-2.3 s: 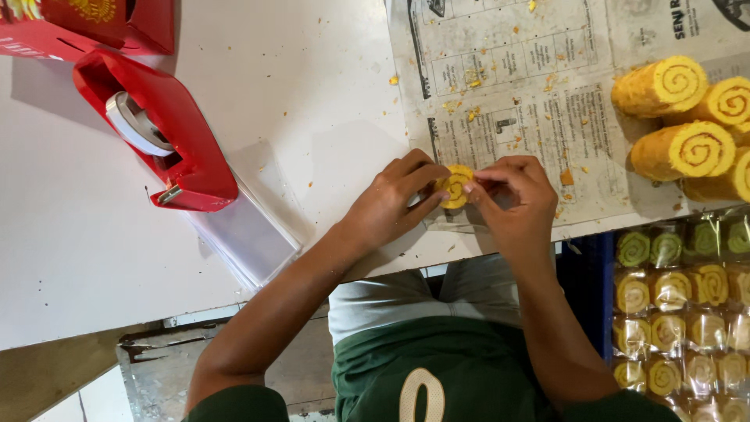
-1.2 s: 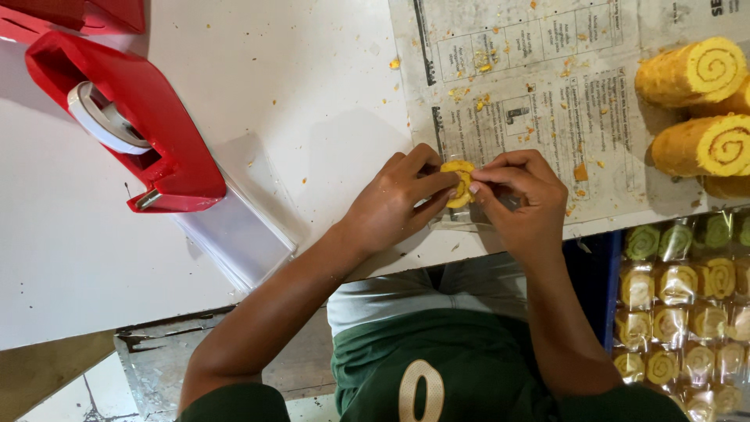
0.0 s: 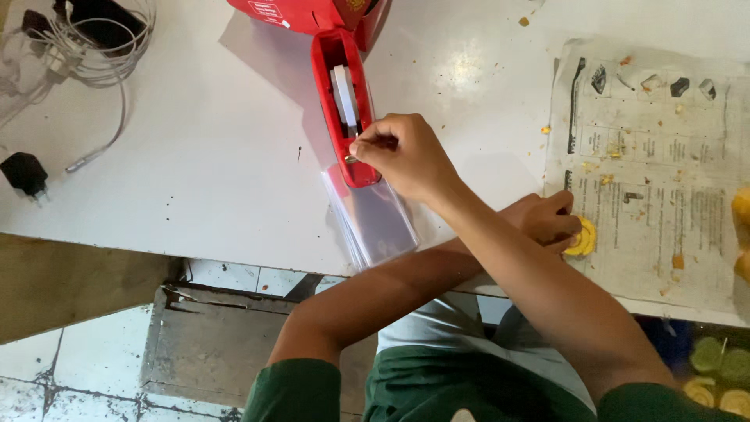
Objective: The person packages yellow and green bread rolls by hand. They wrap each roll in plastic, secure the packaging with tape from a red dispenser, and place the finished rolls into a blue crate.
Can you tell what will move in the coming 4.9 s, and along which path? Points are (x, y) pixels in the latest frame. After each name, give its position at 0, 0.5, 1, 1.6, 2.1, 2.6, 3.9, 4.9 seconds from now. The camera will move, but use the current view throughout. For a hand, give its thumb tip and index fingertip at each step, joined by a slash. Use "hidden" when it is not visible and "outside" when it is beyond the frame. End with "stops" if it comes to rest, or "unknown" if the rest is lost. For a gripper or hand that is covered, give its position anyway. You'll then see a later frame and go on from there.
yellow swirl roll slice in clear plastic: (579, 236) (579, 232) (584, 232) (592, 235) (601, 235) stops
left hand: (573, 242)/(569, 233) (564, 239)/(565, 228) (565, 236)/(566, 228) (572, 239)/(581, 230) (581, 238)/(584, 229) (576, 238)/(585, 229) (576, 236)/(584, 228) (582, 236)/(600, 216)
right hand: (355, 152)/(353, 154) (357, 172)/(366, 169) (394, 214)/(392, 207) (656, 237)/(655, 230) (610, 240)/(602, 238) (598, 237)/(593, 235) (590, 237)/(594, 233) (585, 242)/(604, 231)

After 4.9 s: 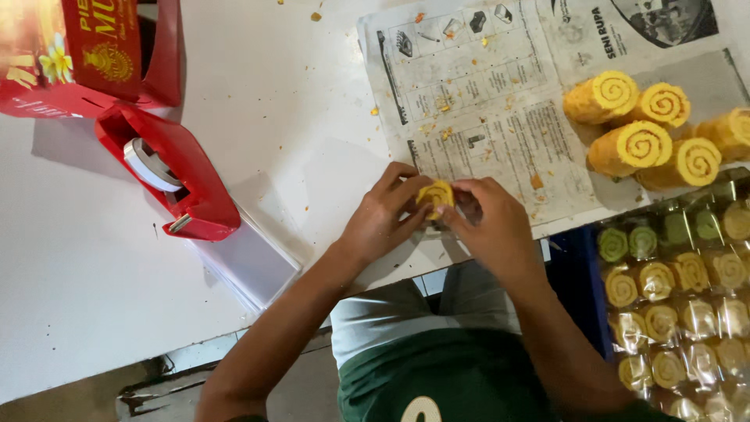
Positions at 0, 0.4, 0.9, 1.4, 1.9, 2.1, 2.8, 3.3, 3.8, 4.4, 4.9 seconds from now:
yellow swirl roll slice in clear plastic: (435, 199) (521, 245) outside outside outside hidden hidden hidden hidden hidden hidden
clear plastic wrapper: hidden hidden hidden hidden hidden hidden (244, 277) (230, 282) (396, 270) (415, 251) (432, 235)
left hand: (429, 205)/(433, 182) (494, 260)/(485, 193) (677, 363)/(699, 335) (702, 382)/outside (696, 376)/(704, 353) (610, 338)/(621, 324) (264, 294)/(256, 288) (255, 288)/(258, 290) (373, 302)/(378, 292) (409, 275)/(389, 264) (431, 246)/(425, 216)
right hand: (438, 208)/(454, 188) (507, 255)/(524, 212) outside (745, 360)/outside outside (630, 284)/(652, 270) (394, 282)/(396, 261) (388, 277)/(392, 258) (501, 220)/(427, 196) (598, 129)/(637, 64) (592, 131)/(623, 87)

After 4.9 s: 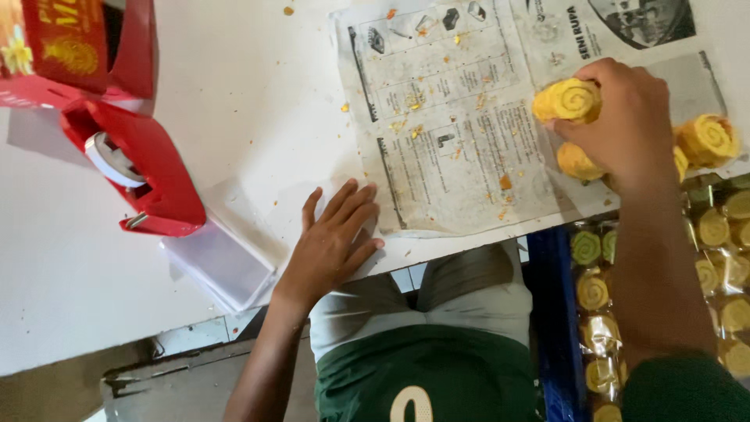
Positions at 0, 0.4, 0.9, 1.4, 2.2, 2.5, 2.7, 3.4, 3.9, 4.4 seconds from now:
yellow swirl roll slice: (574, 101) (453, 175) (377, 207) (377, 207) (375, 205) (375, 204) (375, 205) (373, 206) (374, 206) (383, 199)
clear plastic wrapper: (375, 229) (388, 216) (388, 216) (367, 222) (374, 214) (374, 214) (374, 214) (371, 215) (372, 215) (378, 206)
left hand: (381, 240)/(378, 210) (372, 218)/(378, 190) (355, 236)/(325, 202) (348, 214)/(324, 186) (367, 218)/(372, 207) (367, 220)/(374, 209) (369, 221)/(375, 210) (370, 225)/(376, 216) (371, 225)/(378, 214) (376, 224)/(373, 209)
right hand: (552, 128)/(581, 84) (443, 208)/(446, 157) (400, 223)/(413, 170) (390, 217)/(403, 180) (391, 201)/(392, 191) (399, 202)/(391, 194) (399, 202)/(390, 195) (392, 202)/(393, 192) (395, 199)/(395, 192) (158, 231)/(179, 236)

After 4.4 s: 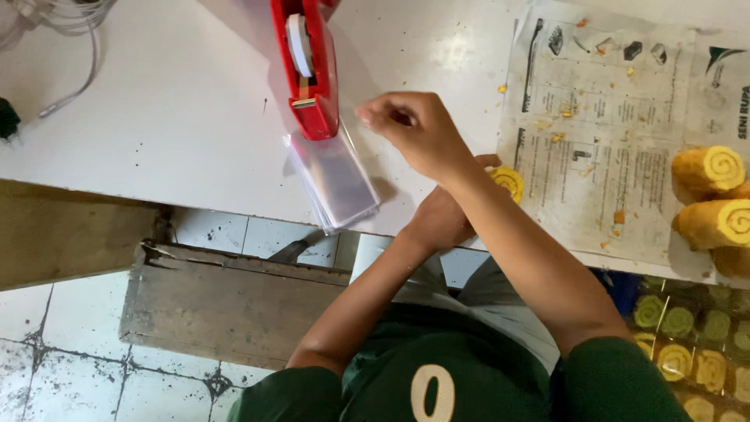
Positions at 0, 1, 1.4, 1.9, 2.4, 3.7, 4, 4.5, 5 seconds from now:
yellow swirl roll slice: (505, 185) (503, 187) (503, 194) (505, 187) (506, 185) (521, 200) (625, 302) outside outside
clear plastic wrapper: (505, 188) (502, 192) (504, 204) (506, 194) (508, 191) (525, 202) (627, 301) outside outside
left hand: (485, 205)/(488, 191) (494, 204)/(502, 199) (495, 209)/(502, 201) (494, 203)/(506, 196) (496, 203)/(506, 195) (507, 204)/(504, 169) (594, 298)/(601, 263) outside outside
right hand: (361, 116)/(363, 130) (313, 137)/(314, 136) (495, 181)/(484, 175) (523, 196)/(519, 189) (517, 200)/(518, 190) (526, 220)/(545, 206) (650, 324)/(661, 310) outside outside

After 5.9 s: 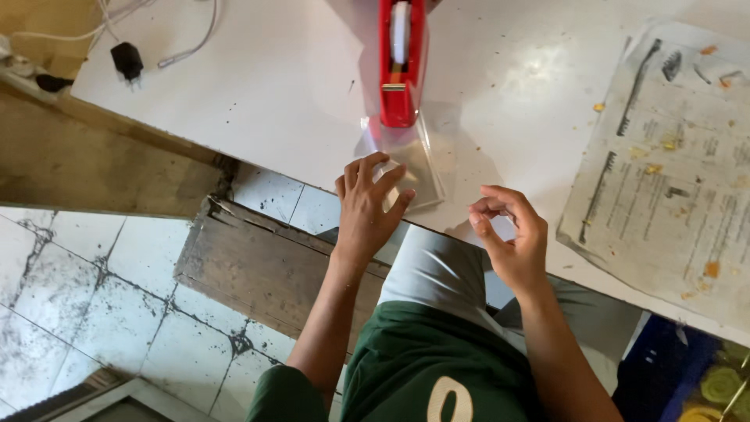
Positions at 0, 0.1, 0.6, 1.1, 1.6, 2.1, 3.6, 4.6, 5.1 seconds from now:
yellow swirl roll slice: outside outside outside outside outside outside (591, 219) (587, 211) (582, 210)
clear plastic wrapper: (404, 166) (402, 165) (427, 173) (610, 227) hidden hidden (588, 223) (586, 217) (583, 214)
left hand: (412, 191)/(403, 173) (407, 188)/(402, 176) (409, 194)/(417, 195) (542, 205)/(562, 206) (576, 221)/(597, 193) (582, 221)/(593, 191) (567, 200)/(575, 160) (579, 205)/(583, 202) (572, 209)/(582, 203)
right hand: (472, 214)/(481, 189) (467, 208)/(475, 185) (524, 188)/(504, 174) (628, 224)/(684, 202) outside outside (604, 230)/(607, 215) (594, 225)/(600, 217) (591, 222)/(604, 202)

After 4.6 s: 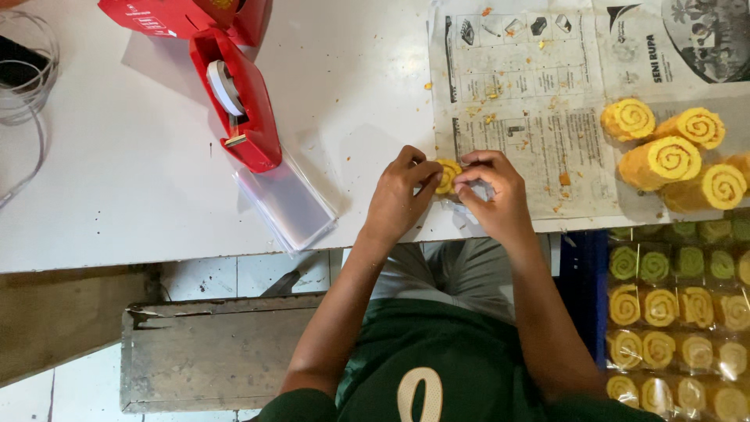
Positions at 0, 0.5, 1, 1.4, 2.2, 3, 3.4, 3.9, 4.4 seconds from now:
clear plastic wrapper: (446, 183) (444, 181) (450, 174) (455, 169) (454, 175) (446, 182) stops
left hand: (437, 175)/(439, 171) (434, 181)/(438, 172) (430, 187)/(429, 174) (423, 180)/(423, 172) (440, 180)/(440, 173) (435, 180)/(438, 169) (435, 179)/(439, 167) (437, 179)/(440, 166) (436, 179)/(443, 157)
right hand: (457, 186)/(456, 178) (454, 184)/(454, 164) (365, 145)/(365, 128) (229, 121)/(240, 132) (252, 180)/(261, 178) (453, 177)/(450, 173) (447, 180)/(452, 172) (448, 180)/(455, 175) (446, 176)/(460, 140)

